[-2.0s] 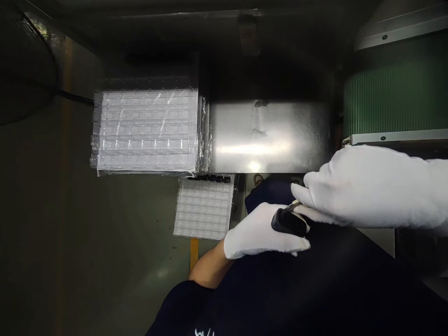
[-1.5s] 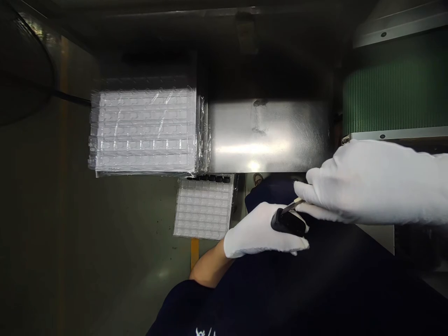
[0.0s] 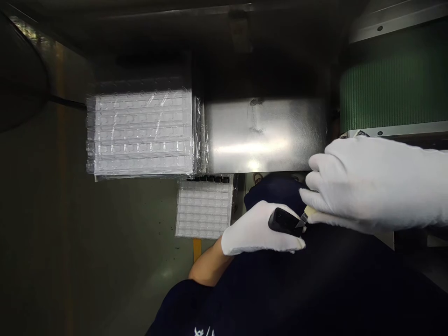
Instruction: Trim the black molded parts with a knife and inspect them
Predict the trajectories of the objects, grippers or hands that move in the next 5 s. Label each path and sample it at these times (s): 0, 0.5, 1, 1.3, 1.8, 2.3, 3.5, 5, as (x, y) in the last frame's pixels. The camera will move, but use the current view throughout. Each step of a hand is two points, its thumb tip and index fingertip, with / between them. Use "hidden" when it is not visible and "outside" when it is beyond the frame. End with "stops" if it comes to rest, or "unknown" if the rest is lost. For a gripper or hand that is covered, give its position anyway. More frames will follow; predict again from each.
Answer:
craft knife with cream handle: (308, 212) (306, 211) (307, 210) (307, 209) (310, 195) (308, 190) outside (333, 189)
black molded part: (286, 222) (285, 222) (283, 223) (285, 222) (282, 221) (279, 194) (422, 109) (422, 109)
black molded part: hidden hidden hidden hidden hidden outside outside (346, 195)
left hand: (312, 254)/(301, 235) (311, 254)/(301, 234) (305, 250)/(299, 232) (307, 250)/(301, 231) (308, 237)/(307, 214) (312, 199)/(298, 169) (330, 183)/(317, 176) (319, 223)/(312, 210)
right hand: (310, 203)/(339, 200) (311, 199)/(333, 198) (313, 197)/(331, 196) (314, 188)/(331, 193) (312, 198)/(320, 189) (317, 185)/(318, 189) outside (329, 185)/(371, 184)

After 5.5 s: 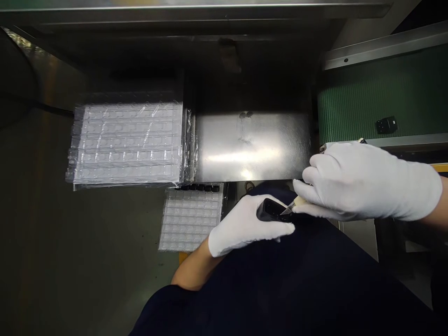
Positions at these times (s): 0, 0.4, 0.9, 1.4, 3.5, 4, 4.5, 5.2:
craft knife with cream handle: (299, 201) (299, 200) (309, 180) (299, 199) (293, 162) stops
black molded part: (274, 211) (278, 212) (275, 211) (273, 213) (389, 102) stops
black molded part: hidden hidden hidden hidden hidden hidden (436, 248) (420, 237)
left hand: (295, 229)/(290, 218) (300, 230)/(293, 220) (299, 227)/(294, 212) (292, 225)/(287, 184) (230, 192)/(229, 188) unknown
right hand: (296, 199)/(330, 197) (299, 196)/(325, 192) (304, 178)/(307, 177) (296, 197)/(283, 196) (300, 163)/(303, 163) outside outside outside

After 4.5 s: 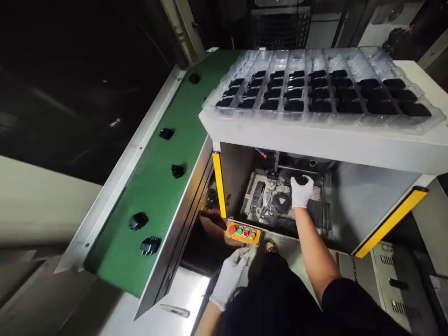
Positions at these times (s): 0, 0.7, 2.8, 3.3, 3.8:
black molded part: (150, 245) (150, 245) (150, 245) (140, 245) (130, 244)
black molded part: (272, 175) (270, 175) hidden outside outside
black molded part: (301, 179) (293, 184) hidden outside outside

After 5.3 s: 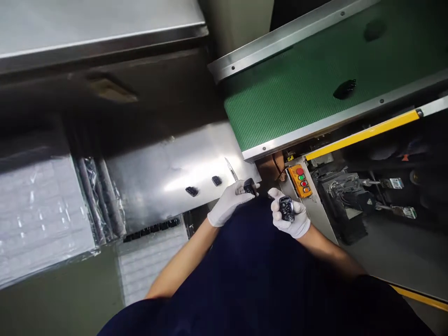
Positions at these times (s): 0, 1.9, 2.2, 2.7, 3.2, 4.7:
black molded part: (286, 208) (406, 207) hidden hidden hidden hidden
black molded part: (250, 188) (324, 201) (312, 202) (302, 214) (301, 212) (394, 178)
left hand: (256, 195)/(255, 186) (318, 211)/(325, 198) (310, 206)/(322, 204) (285, 223)/(280, 207) (242, 194)/(234, 182) (270, 203)/(266, 196)
right hand: (294, 206)/(271, 193) (400, 206)/(418, 199) (331, 200)/(317, 193) (310, 210)/(294, 199) (305, 208)/(292, 200) (384, 185)/(392, 175)

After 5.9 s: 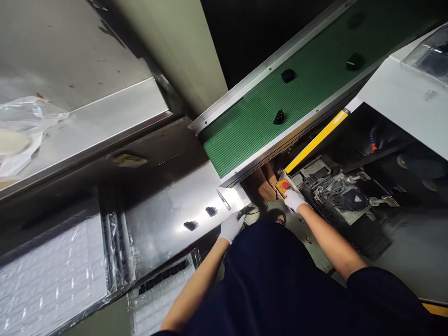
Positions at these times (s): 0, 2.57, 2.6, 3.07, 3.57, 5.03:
black molded part: (190, 225) (216, 226) (216, 226) (212, 229) (210, 229) (184, 219)
thin metal file with black handle: hidden (237, 219) (237, 219) (237, 220) (235, 227) (251, 220)
left hand: (244, 216)/(241, 217) (220, 228)/(216, 227) (220, 228)/(216, 227) (218, 234)/(215, 230) (218, 227)/(217, 227) (209, 212)/(206, 210)
right hand: (280, 198)/(280, 195) (238, 225)/(250, 223) (238, 225)/(250, 223) (240, 226)/(250, 223) (239, 229)/(250, 228) (253, 228)/(261, 230)

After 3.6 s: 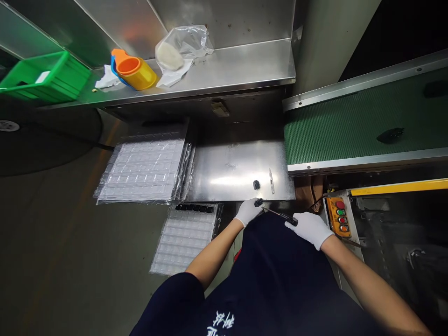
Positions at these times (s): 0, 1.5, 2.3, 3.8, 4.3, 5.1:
black molded part: (258, 203) (239, 180) stops
black molded part: (256, 184) (256, 185) (267, 198) (262, 196) (257, 196) (248, 199)
thin metal file with black handle: (283, 217) (297, 219) (292, 214) (286, 212) (288, 212) (300, 216)
left hand: (263, 205)/(261, 204) (257, 186)/(254, 183) (267, 202)/(264, 197) (270, 197)/(267, 199) (264, 198)/(262, 196) (247, 195)/(254, 197)
right hand: (288, 221)/(296, 226) (297, 227)/(302, 234) (295, 220)/(302, 226) (289, 218)/(295, 224) (291, 219)/(297, 227) (294, 220)/(296, 221)

